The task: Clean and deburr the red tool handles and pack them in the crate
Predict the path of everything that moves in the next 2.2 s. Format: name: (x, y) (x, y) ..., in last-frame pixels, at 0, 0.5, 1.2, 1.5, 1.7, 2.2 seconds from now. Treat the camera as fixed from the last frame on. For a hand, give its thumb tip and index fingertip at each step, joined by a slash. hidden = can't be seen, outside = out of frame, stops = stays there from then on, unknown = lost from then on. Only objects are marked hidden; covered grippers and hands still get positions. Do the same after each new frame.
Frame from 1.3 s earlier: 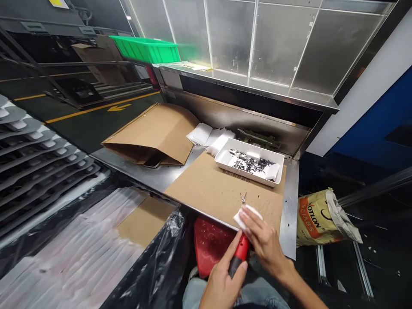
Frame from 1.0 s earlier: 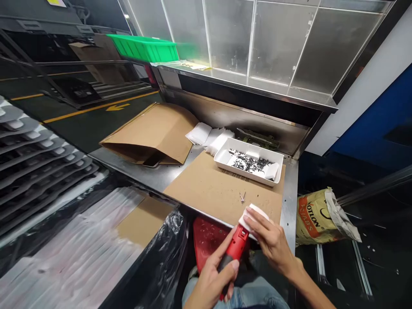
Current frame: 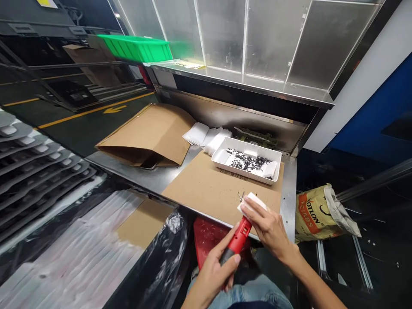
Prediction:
red tool handle with black grip: (239, 238) (234, 236) (227, 234) (227, 235) (227, 237) (229, 233)
folded white wiping cloth: (252, 204) (251, 206) (251, 199) (252, 199) (240, 219) (235, 229)
left hand: (240, 251)/(233, 227) (237, 249)/(230, 224) (224, 243)/(231, 229) (221, 237)/(229, 246) (220, 236)/(229, 249) (220, 228)/(231, 239)
right hand: (251, 223)/(240, 213) (250, 220)/(238, 210) (248, 223)/(237, 210) (248, 224)/(237, 212) (244, 233)/(232, 220) (241, 237)/(228, 228)

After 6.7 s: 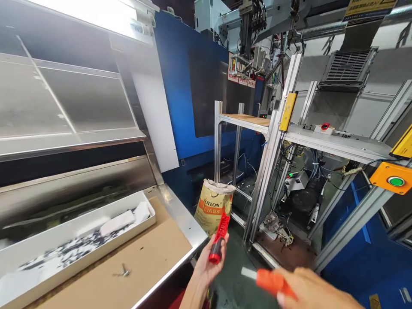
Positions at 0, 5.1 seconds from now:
left hand: (219, 236)/(227, 235) outside

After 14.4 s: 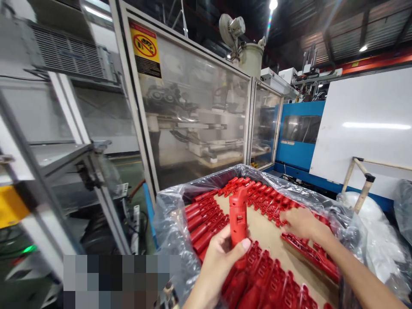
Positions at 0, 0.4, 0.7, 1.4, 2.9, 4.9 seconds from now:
red plastic handle shell: (239, 226) (234, 224) (233, 225) (247, 236) (249, 240) hidden
red plastic handle shell: hidden hidden hidden (265, 251) (271, 253) outside
left hand: (253, 242)/(250, 233) (246, 236)/(245, 226) (245, 240)/(246, 225) (259, 257)/(261, 237) (260, 263)/(262, 243) unknown
right hand: (284, 226)/(283, 224) (283, 244)/(283, 236) (280, 234)/(282, 235) (273, 214)/(271, 214) (275, 219)/(269, 213) (365, 227)/(367, 229)

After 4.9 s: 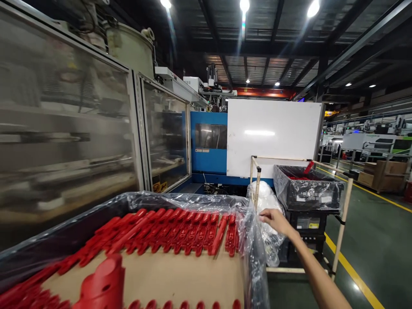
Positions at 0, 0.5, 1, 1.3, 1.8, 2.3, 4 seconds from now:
red plastic handle shell: (219, 234) (219, 234) (204, 258) (186, 286) outside (205, 281) hidden
right hand: (259, 214)/(261, 215) (225, 228)/(220, 231) (215, 236)/(215, 242) (192, 225)/(195, 227) (136, 269)/(141, 266) (177, 264)/(178, 268) unknown

